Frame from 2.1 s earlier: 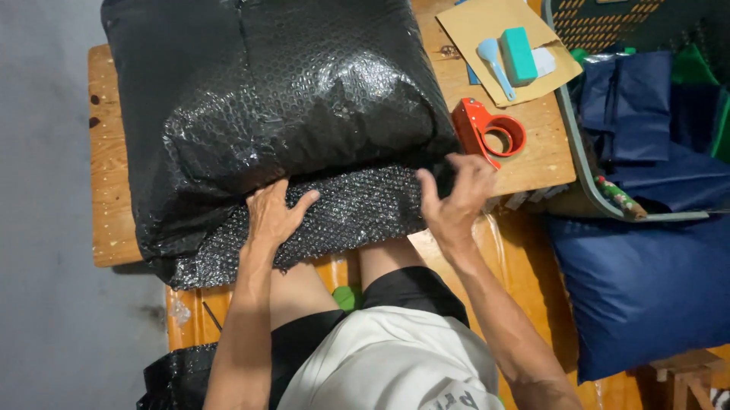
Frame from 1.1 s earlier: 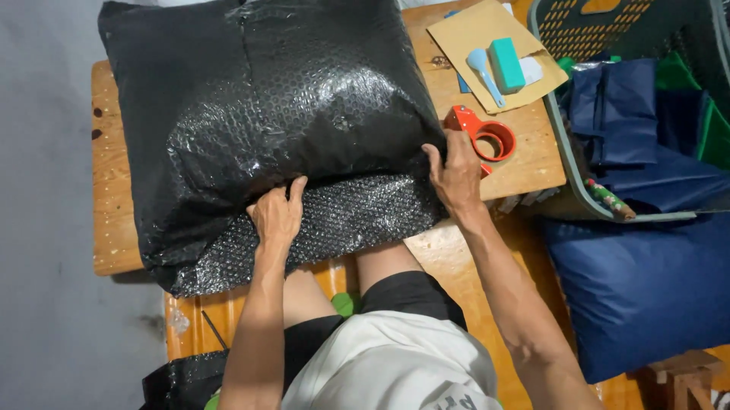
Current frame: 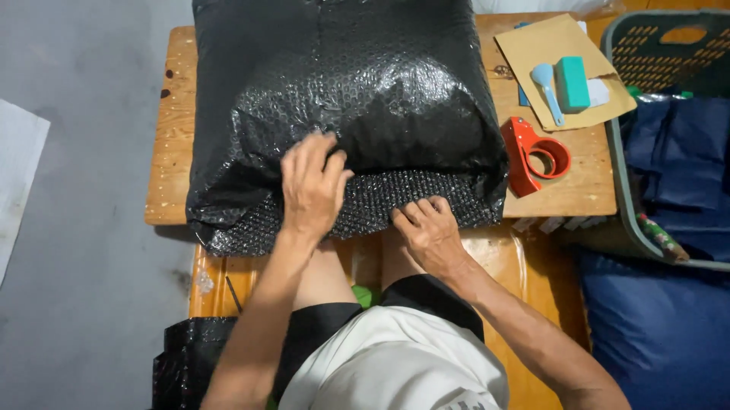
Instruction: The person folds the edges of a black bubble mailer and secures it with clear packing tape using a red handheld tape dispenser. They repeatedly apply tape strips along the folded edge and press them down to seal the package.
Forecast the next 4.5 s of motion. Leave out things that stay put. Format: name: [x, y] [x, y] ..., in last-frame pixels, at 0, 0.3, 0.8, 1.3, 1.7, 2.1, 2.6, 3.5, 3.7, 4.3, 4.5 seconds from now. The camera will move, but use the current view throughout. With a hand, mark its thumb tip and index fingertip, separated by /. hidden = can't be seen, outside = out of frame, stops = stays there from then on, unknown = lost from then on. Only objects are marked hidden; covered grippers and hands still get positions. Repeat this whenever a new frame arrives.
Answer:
black bubble mailer package: [340, 102] [341, 101] [339, 89] [337, 87] [336, 85] [335, 79] [337, 83] stops
left hand: [351, 171]/[341, 157] [350, 164]/[338, 149] [327, 166]/[330, 156] [326, 163]/[330, 153] [287, 180]/[285, 175] [276, 155]/[277, 150] [277, 150]/[280, 141] [279, 153]/[284, 151] [279, 153]/[284, 149] [215, 209]/[206, 199] [198, 205]/[191, 201]
right hand: [404, 232]/[396, 215] [402, 177]/[396, 175] [429, 152]/[428, 153] [426, 128]/[432, 130] [423, 125]/[432, 125] [424, 127]/[432, 129] [422, 128]/[428, 129] [387, 140]/[387, 139] [292, 170]/[291, 139] [284, 137]/[295, 133] [284, 137]/[295, 132]

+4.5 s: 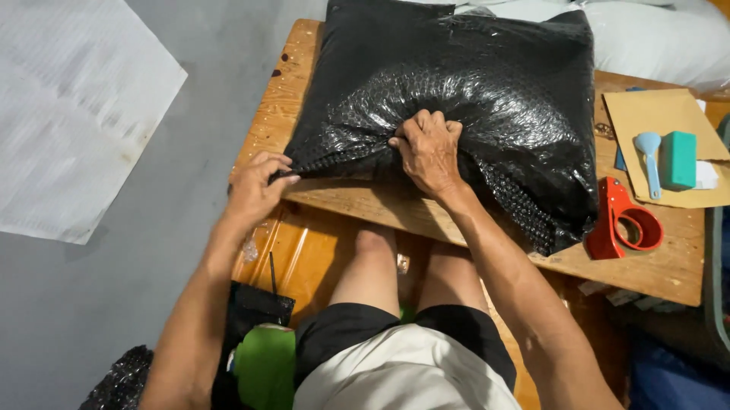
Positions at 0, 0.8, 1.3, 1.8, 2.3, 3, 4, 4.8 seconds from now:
left hand: [295, 179]/[291, 174] [288, 157]/[278, 149] [388, 161]/[404, 129] [397, 149]/[401, 136] [398, 154]/[398, 147] [401, 150]/[399, 147] [522, 169]/[521, 157] [520, 161]/[514, 155]
right hand: [390, 139]/[403, 137] [390, 142]/[402, 141] [395, 144]/[403, 142] [495, 185]/[489, 162] [543, 184]/[542, 180] [551, 176]/[548, 176] [545, 176]/[555, 162] [664, 219]/[645, 228]

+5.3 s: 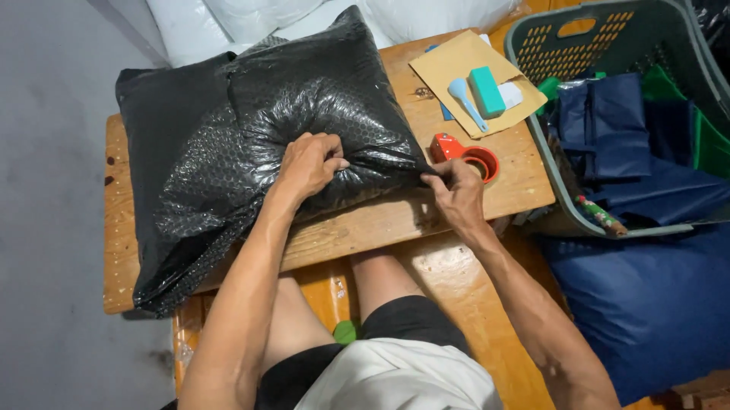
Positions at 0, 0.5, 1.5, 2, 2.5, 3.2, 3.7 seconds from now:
clear tape strip: hidden hidden hidden hidden hidden [481, 229] [449, 250]
left hand: [344, 164]/[336, 163] [345, 166]/[337, 165] [348, 170]/[342, 169] [352, 179]/[348, 164] [351, 162]/[346, 163] stops
right hand: [425, 176]/[433, 169] [418, 159]/[426, 164] [360, 171]/[366, 164] [361, 164]/[367, 162] [369, 178]/[375, 171] [481, 231]/[487, 235] [445, 248]/[462, 242]

